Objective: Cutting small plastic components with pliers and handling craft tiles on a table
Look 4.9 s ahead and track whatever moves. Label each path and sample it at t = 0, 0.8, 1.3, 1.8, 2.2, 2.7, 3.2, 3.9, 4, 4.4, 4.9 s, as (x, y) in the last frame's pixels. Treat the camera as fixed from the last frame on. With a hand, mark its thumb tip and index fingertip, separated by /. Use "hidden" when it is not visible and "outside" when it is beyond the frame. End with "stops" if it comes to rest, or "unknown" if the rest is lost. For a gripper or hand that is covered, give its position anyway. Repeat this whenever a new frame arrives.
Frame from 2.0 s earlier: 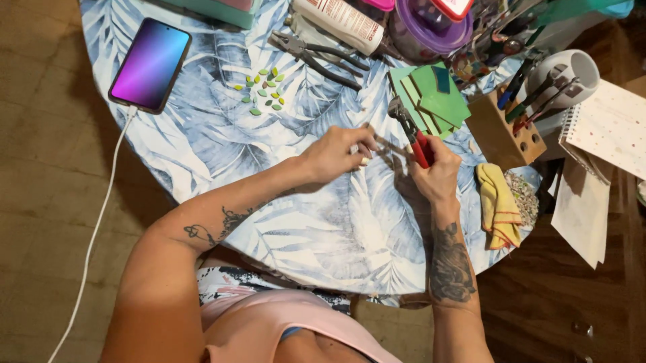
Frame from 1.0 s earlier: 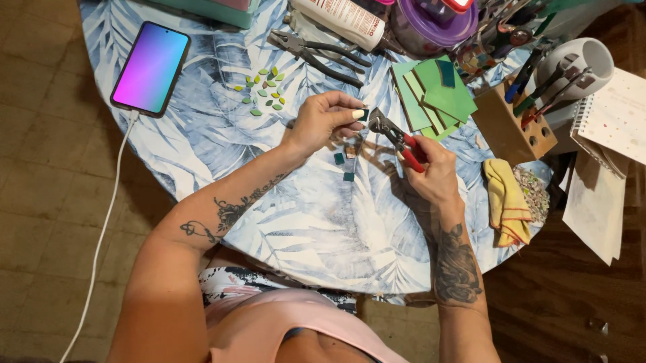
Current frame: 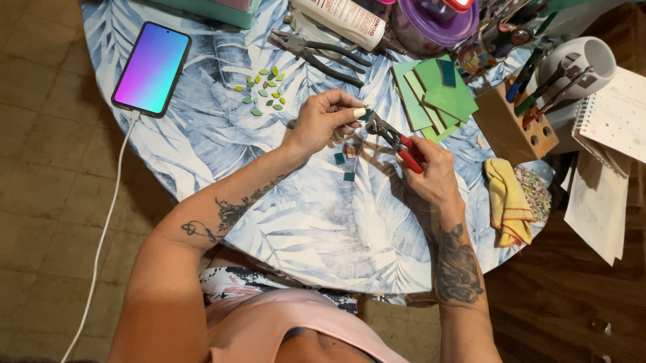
small dark green tile piece: (365, 115) (360, 119) (358, 117) (358, 119) (359, 124) (357, 126) (357, 127) (363, 125) stops
left hand: (360, 113)/(361, 104) (359, 111)/(362, 100) (353, 111)/(364, 98) (353, 113)/(361, 98) (355, 117)/(361, 97) (355, 119)/(360, 88) (354, 119)/(360, 92) (357, 104)/(354, 103) (359, 112)/(357, 119) (357, 119)/(367, 123) (356, 120)/(365, 125)

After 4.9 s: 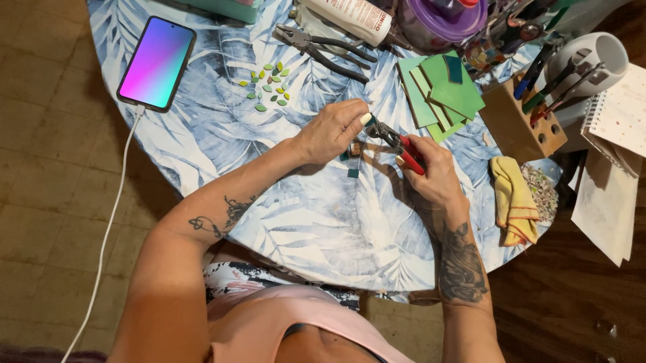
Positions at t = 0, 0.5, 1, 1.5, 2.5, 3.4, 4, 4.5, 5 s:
red-handled tile nippers: (396, 144) (395, 146) (394, 144) (434, 122) (398, 149) stops
left hand: (363, 115)/(371, 120) (362, 117)/(373, 121) (361, 114)/(369, 123) (368, 181)/(364, 180) (369, 124)/(370, 133) stops
right hand: (403, 169)/(403, 139) (401, 169)/(401, 147) (400, 167)/(402, 141) (419, 154)/(420, 141) (405, 174)/(406, 145) (402, 173)/(403, 151) stops

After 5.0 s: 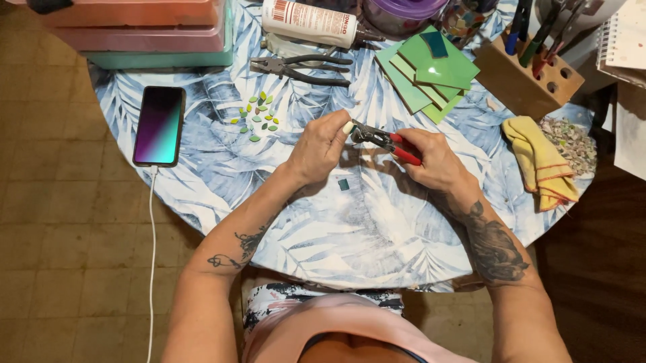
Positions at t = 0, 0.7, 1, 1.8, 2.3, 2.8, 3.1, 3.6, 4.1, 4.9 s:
red-handled tile nippers: (385, 142) (387, 141) (398, 129) (383, 144) (381, 147) (382, 146) stops
right hand: (397, 161)/(394, 139) (397, 160)/(393, 134) (409, 156)/(405, 127) (398, 167)/(390, 138) (398, 169)/(387, 139) (399, 170)/(389, 139) (400, 170)/(388, 138) (397, 167)/(390, 141) (401, 166)/(394, 139) (399, 161)/(394, 145)

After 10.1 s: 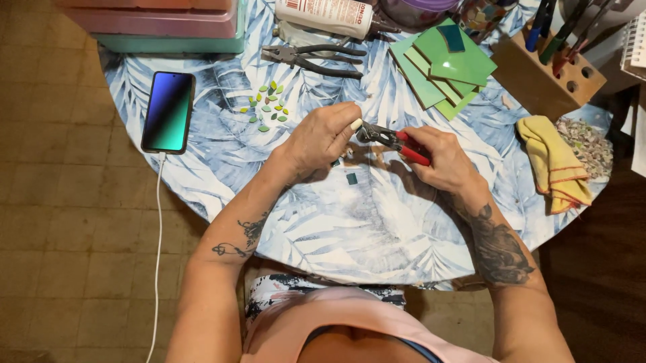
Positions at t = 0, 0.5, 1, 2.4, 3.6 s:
left hand: (356, 122)/(362, 126) (358, 117)/(361, 126) (357, 114)/(359, 127) (358, 122)/(359, 130) (362, 127)/(351, 134)

